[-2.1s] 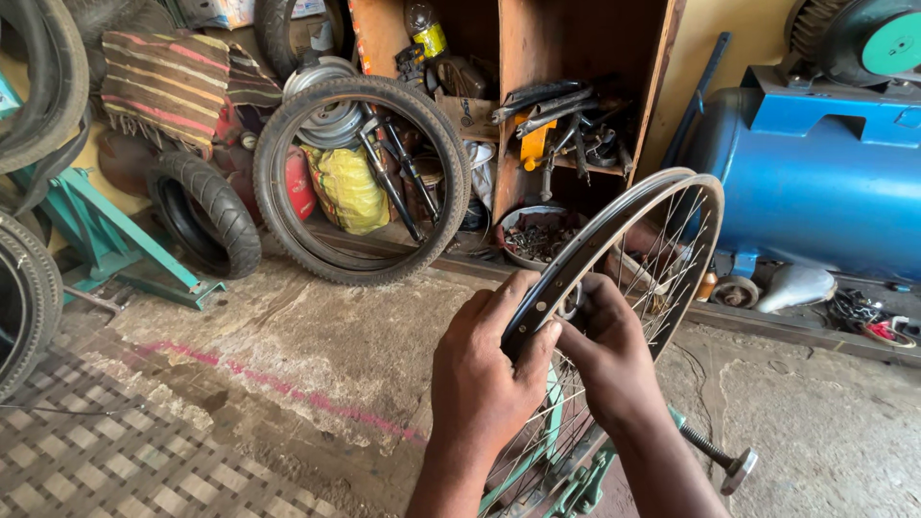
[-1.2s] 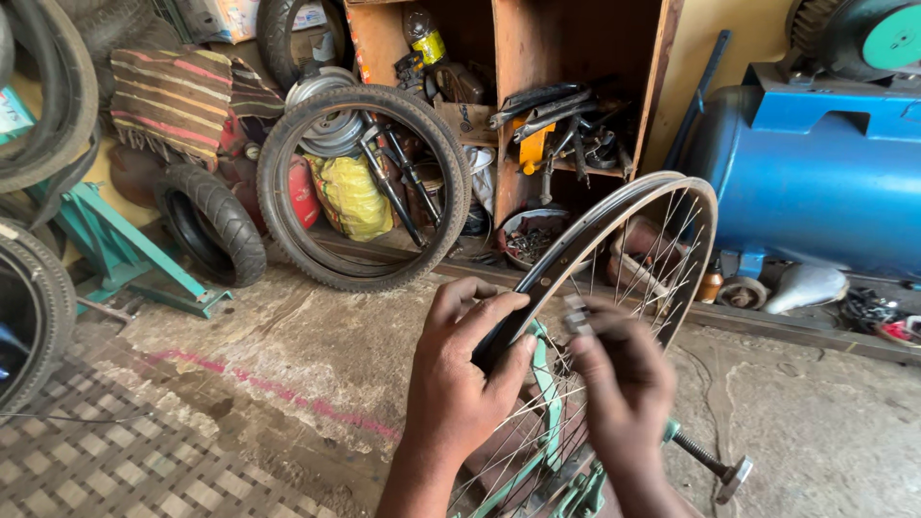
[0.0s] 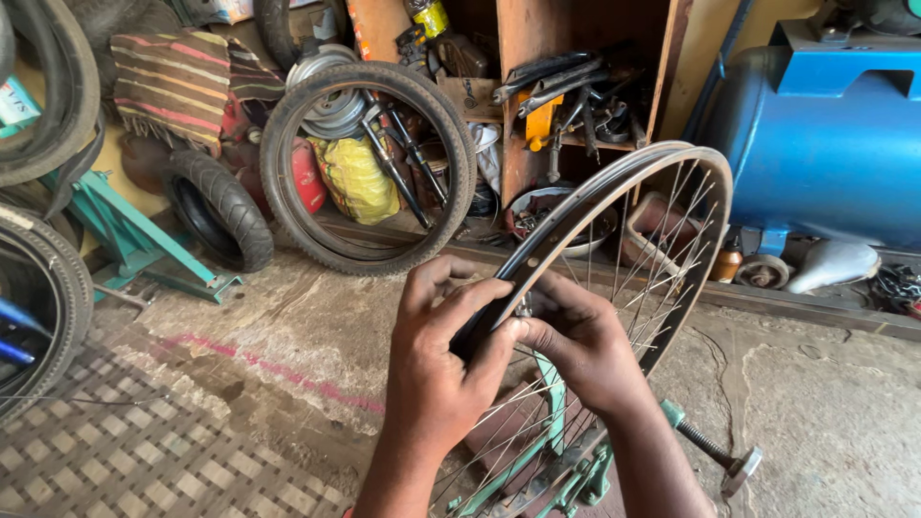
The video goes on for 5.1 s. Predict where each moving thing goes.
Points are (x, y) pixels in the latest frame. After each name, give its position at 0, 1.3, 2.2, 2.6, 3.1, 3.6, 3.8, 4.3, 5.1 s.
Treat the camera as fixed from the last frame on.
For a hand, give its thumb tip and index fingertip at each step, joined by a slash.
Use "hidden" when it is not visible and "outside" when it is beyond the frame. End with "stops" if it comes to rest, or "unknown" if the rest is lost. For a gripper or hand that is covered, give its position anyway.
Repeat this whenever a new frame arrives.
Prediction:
spoked bicycle wheel rim: (587, 328) (577, 328) (579, 329) (578, 333) (579, 331) (576, 331) (569, 334) (553, 336) (540, 352)
small metal spoke wrench: (524, 307) (539, 310) (533, 325) (534, 321) (532, 310) (540, 309) (540, 317) (538, 303) (542, 304)
left hand: (514, 324)/(502, 285) (499, 336)/(489, 300) (509, 334)/(482, 310) (506, 333)/(479, 310) (507, 332)/(477, 312) (505, 334)/(475, 303) (498, 348)/(482, 297) (502, 326)/(489, 303) (492, 330)/(485, 312)
right hand: (516, 328)/(514, 271) (521, 341)/(553, 293) (524, 343)/(516, 315) (539, 343)/(553, 298) (539, 339)/(538, 294) (523, 324)/(545, 294) (518, 322)/(515, 303) (540, 313)/(536, 277) (541, 314)/(537, 280)

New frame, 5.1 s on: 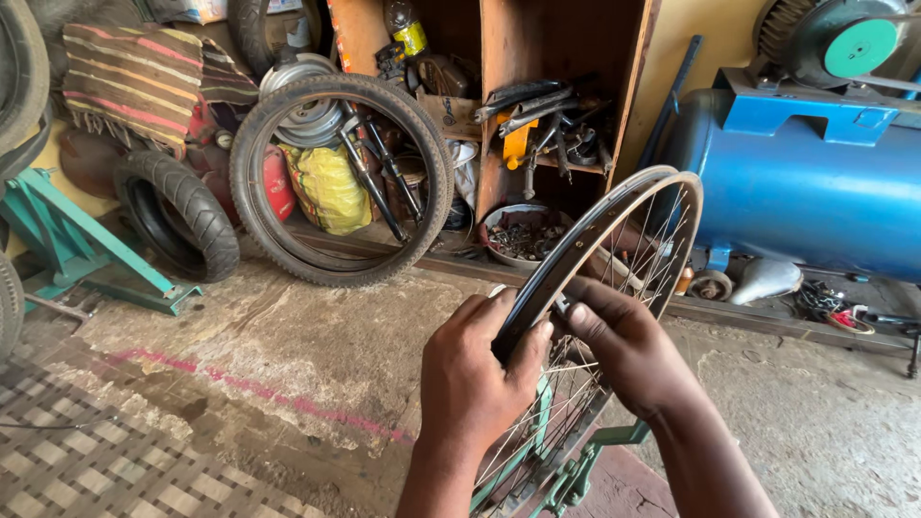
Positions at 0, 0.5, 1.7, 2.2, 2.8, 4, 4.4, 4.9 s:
spoked bicycle wheel rim: (587, 342) (591, 342) (595, 351) (590, 346) (584, 350) (613, 336) (605, 339) (603, 341)
left hand: (543, 324)/(530, 309) (545, 326)/(530, 307) (548, 323)/(536, 300) (544, 322)/(531, 307) (543, 327)/(518, 288) (547, 332)/(545, 284) stops
right hand: (566, 313)/(555, 284) (556, 325)/(536, 292) (548, 311)/(544, 285) (557, 316)/(537, 298) (561, 313)/(574, 310) (559, 319)/(562, 309) (571, 305)/(556, 296) (561, 317)/(555, 303)

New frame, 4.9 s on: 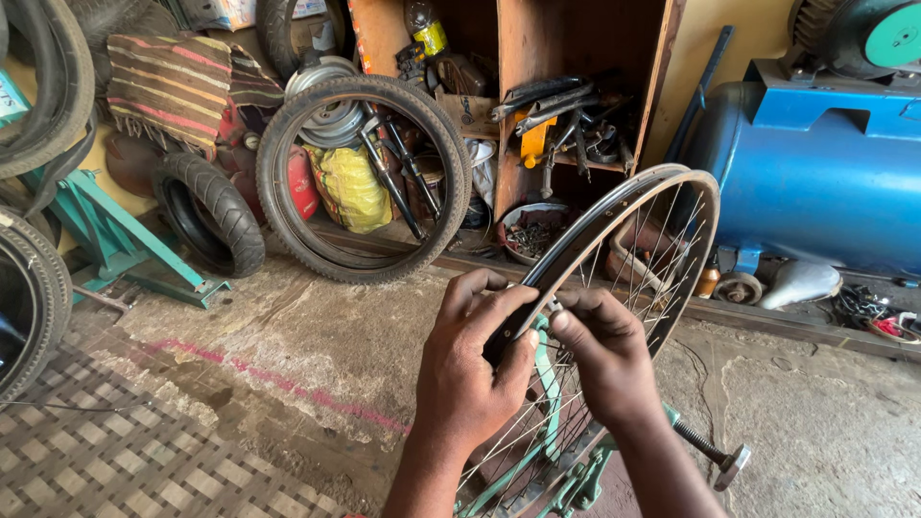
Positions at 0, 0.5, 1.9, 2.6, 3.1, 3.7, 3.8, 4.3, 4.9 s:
left hand: (532, 331)/(529, 287) (529, 329)/(517, 288) (531, 328)/(513, 270) (530, 329)/(517, 278) (532, 328)/(512, 267) stops
right hand: (556, 317)/(551, 302) (565, 319)/(562, 306) (543, 323)/(557, 288) (537, 325)/(556, 285) (533, 300)/(532, 282) (546, 319)/(545, 315) (537, 319)/(562, 284) (531, 320)/(545, 289) (533, 304)/(532, 277)

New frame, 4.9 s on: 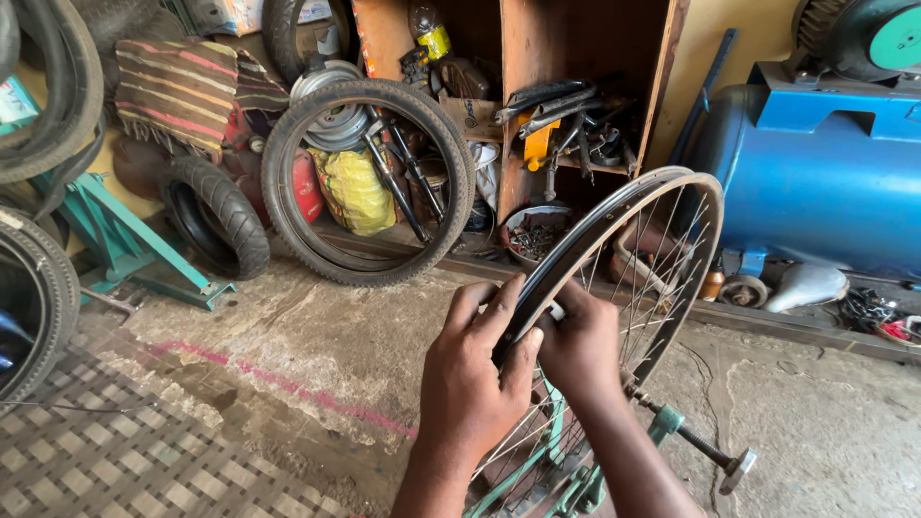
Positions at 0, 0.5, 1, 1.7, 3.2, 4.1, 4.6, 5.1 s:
small metal spoke wrench: (555, 311) (553, 311) (550, 310) (564, 303) (574, 281) (570, 306) (561, 306) (556, 313)
left hand: (534, 336)/(518, 274) (535, 333)/(519, 270) (533, 350)/(507, 273) (542, 346)/(521, 277) (537, 343)/(524, 284) (528, 333)/(507, 289) stops
right hand: (535, 308)/(533, 281) (533, 334)/(548, 313) (545, 326)/(569, 271) (542, 298)/(546, 274) (575, 292)/(583, 282) (566, 341)/(573, 330) (571, 315)/(568, 312) (558, 325)/(570, 280)

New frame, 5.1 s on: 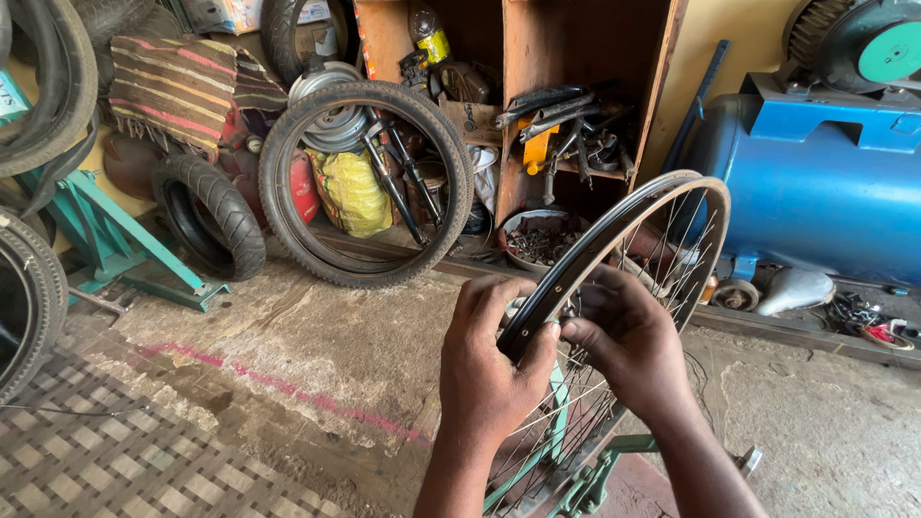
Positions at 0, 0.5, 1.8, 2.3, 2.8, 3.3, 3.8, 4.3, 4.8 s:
small metal spoke wrench: (568, 311) (575, 296) (581, 295) (635, 257) (569, 305) hidden hidden hidden (563, 317)
left hand: (549, 326)/(529, 288) (555, 323)/(538, 313) (559, 342)/(540, 289) (547, 338)/(544, 299) (537, 336)/(537, 276) (544, 337)/(556, 286) (539, 334)/(552, 280) (540, 333)/(538, 271) (540, 334)/(536, 273)
right hand: (571, 323)/(582, 279) (556, 316)/(565, 292) (590, 288)/(576, 286) (646, 268)/(646, 260) (566, 322)/(567, 302) (584, 291)/(567, 279) (556, 314)/(579, 270) (542, 319)/(554, 281) (551, 326)/(564, 321)

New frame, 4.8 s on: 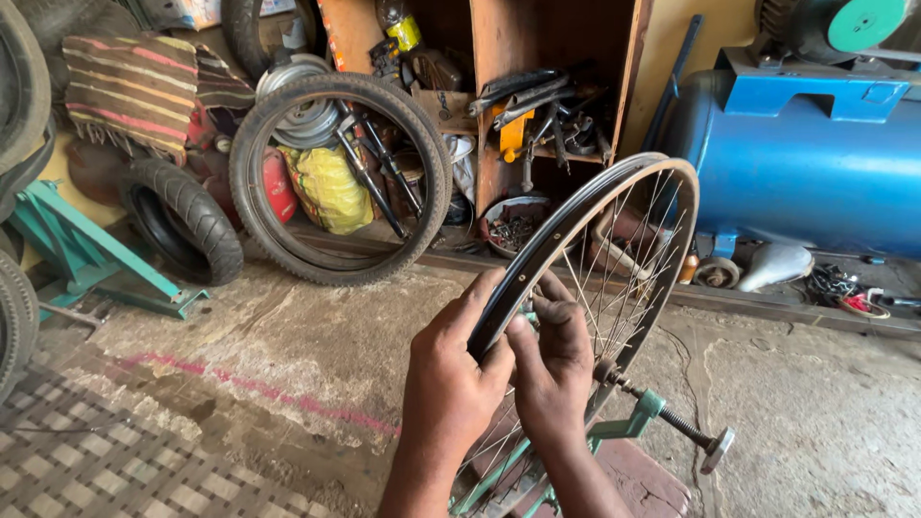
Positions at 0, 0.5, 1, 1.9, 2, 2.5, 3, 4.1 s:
small metal spoke wrench: (530, 311) (570, 304) (543, 297) (541, 305) (539, 307) (540, 309) (536, 305) (533, 302)
left hand: (503, 330)/(495, 268) (514, 365)/(486, 282) (514, 351)/(489, 282) (509, 349)/(472, 278) (509, 349)/(472, 277) (528, 349)/(477, 279) (471, 310)/(469, 285) (477, 305)/(483, 297)
right hand: (518, 321)/(531, 315) (573, 320)/(570, 313) (555, 301)/(537, 291) (524, 321)/(547, 308) (517, 314)/(528, 289) (521, 319)/(535, 298) (528, 324)/(549, 311) (522, 324)/(526, 289)

